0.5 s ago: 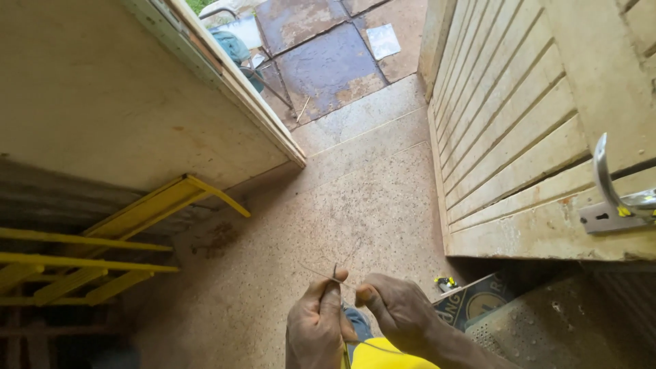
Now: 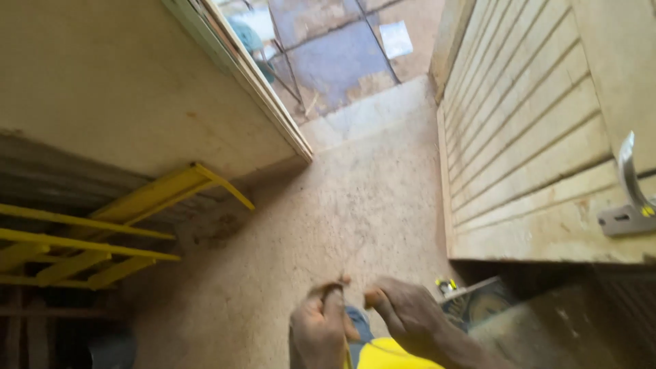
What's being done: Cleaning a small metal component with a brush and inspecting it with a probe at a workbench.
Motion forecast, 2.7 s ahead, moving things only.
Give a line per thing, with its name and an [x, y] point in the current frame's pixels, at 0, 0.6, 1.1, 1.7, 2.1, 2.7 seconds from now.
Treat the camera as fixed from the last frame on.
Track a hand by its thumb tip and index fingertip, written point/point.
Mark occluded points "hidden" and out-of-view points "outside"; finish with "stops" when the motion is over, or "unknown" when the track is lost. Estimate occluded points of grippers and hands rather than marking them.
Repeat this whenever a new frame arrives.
thin dark wire: [341, 295] [321, 289] [321, 302] [313, 304] [318, 304] [326, 318]
small metal blade tool: [359, 291] [341, 283] [343, 290] [326, 288] [339, 292] [340, 304]
left hand: [334, 281]/[349, 275] [319, 285]/[332, 279] [317, 286]/[331, 289] [311, 292]/[323, 291] [319, 294]/[334, 306] [326, 306]/[345, 312]
right hand: [366, 288]/[369, 303] [352, 296]/[367, 310] [357, 297]/[365, 311] [339, 301]/[357, 316] [351, 298]/[366, 311] [357, 307]/[365, 319]

